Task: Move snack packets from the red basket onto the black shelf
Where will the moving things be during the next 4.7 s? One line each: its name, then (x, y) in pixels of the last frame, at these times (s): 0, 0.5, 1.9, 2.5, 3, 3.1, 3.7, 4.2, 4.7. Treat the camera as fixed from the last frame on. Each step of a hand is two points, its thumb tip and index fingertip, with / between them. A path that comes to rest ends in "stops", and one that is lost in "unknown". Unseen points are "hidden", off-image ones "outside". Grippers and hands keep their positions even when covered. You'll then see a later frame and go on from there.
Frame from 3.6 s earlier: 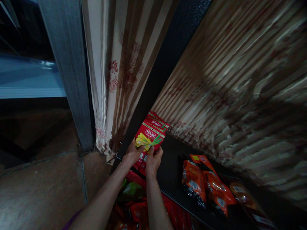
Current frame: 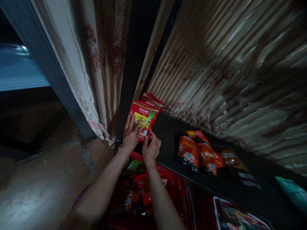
left hand: (140, 129)/(141, 121) (140, 128)/(141, 119) (138, 134)/(137, 122) (137, 135)/(137, 125) (138, 136)/(137, 125) (138, 136)/(137, 125) (141, 138)/(141, 127) (142, 136)/(142, 126) (142, 135)/(142, 126)
right hand: (148, 137)/(149, 132) (147, 131)/(153, 127) (144, 134)/(150, 129) (142, 135)/(149, 128) (144, 135)/(151, 129) (145, 136)/(151, 130) (148, 128)/(151, 120) (141, 107)/(147, 102) (139, 106)/(145, 100)

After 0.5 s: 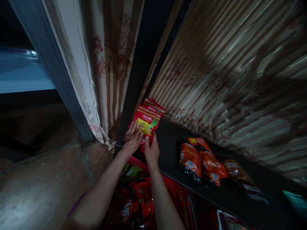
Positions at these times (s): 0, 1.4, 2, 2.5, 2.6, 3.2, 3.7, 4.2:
left hand: (141, 134)/(142, 124) (139, 139)/(138, 127) (138, 141)/(138, 130) (139, 141)/(138, 131) (139, 141)/(138, 130) (141, 144)/(142, 133) (142, 142)/(143, 132) (143, 141)/(143, 131)
right hand: (148, 137)/(154, 132) (144, 140)/(151, 135) (142, 141)/(150, 134) (145, 141)/(152, 135) (145, 142)/(152, 135) (149, 134)/(152, 126) (142, 112)/(148, 108) (140, 111)/(146, 106)

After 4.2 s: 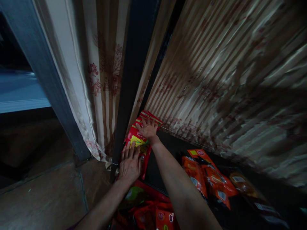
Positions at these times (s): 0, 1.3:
left hand: (140, 157)/(140, 146) (148, 194)/(155, 185)
right hand: (136, 124)/(142, 118) outside

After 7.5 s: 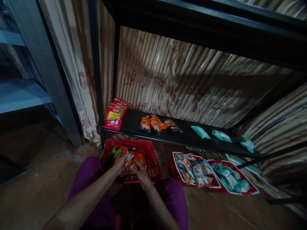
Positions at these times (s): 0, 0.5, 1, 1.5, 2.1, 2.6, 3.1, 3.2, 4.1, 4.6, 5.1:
orange snack packet with white lettering: (128, 160) (134, 161) (132, 159) (137, 157) (139, 158) (146, 151) (148, 147) (149, 147) (143, 139) stops
left hand: (130, 150)/(127, 151) (133, 150)/(130, 150) (133, 148)/(132, 148) (138, 148)/(137, 146) (137, 135)/(135, 140) (142, 134)/(141, 136) (148, 149)/(144, 145) (148, 149)/(145, 145) (140, 132)/(138, 136) (141, 132)/(137, 133) (142, 136)/(140, 137)
right hand: (132, 166)/(132, 160) (137, 160)/(137, 156) (141, 153)/(140, 153) (146, 143)/(147, 145) (149, 139)/(150, 141) (156, 133)/(157, 138) (156, 133)/(156, 134) (155, 132)/(156, 134) (147, 149)/(147, 146) (147, 154)/(148, 147) (147, 154)/(149, 146)

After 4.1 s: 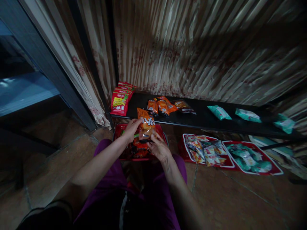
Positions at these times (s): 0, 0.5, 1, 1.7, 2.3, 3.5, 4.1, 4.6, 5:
orange snack packet with white lettering: (146, 125) (146, 125) (148, 125) (147, 126) (151, 126) (147, 130) (145, 133) stops
left hand: (143, 118)/(141, 122) (144, 118)/(140, 119) (144, 122)/(143, 123) (146, 134)/(145, 125) (147, 135)/(144, 124) (143, 120)/(141, 116) (140, 120)/(139, 118) unknown
right hand: (150, 135)/(151, 132) (150, 140)/(152, 133) (150, 140)/(153, 132) (155, 136)/(156, 131) (155, 136)/(156, 130) (149, 143)/(150, 134) (157, 137)/(157, 133) (152, 138)/(152, 135) (150, 141)/(152, 137)

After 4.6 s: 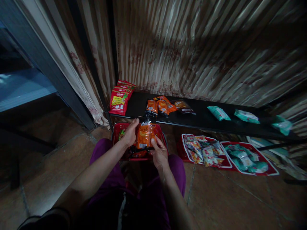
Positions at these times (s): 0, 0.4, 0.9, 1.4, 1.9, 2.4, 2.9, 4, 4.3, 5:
orange snack packet with white lettering: (145, 133) (144, 134) (145, 138) (148, 137) (144, 132) (146, 130) (146, 130) (151, 127) (149, 129) (143, 130)
right hand: (152, 139)/(152, 135) (150, 141)/(152, 137) (155, 129)/(155, 126) (158, 127)/(158, 127) (151, 135)/(151, 131) (153, 134)/(154, 131) (154, 138)/(149, 132) (153, 136)/(155, 131) (153, 138)/(153, 136) (151, 138)/(150, 136)

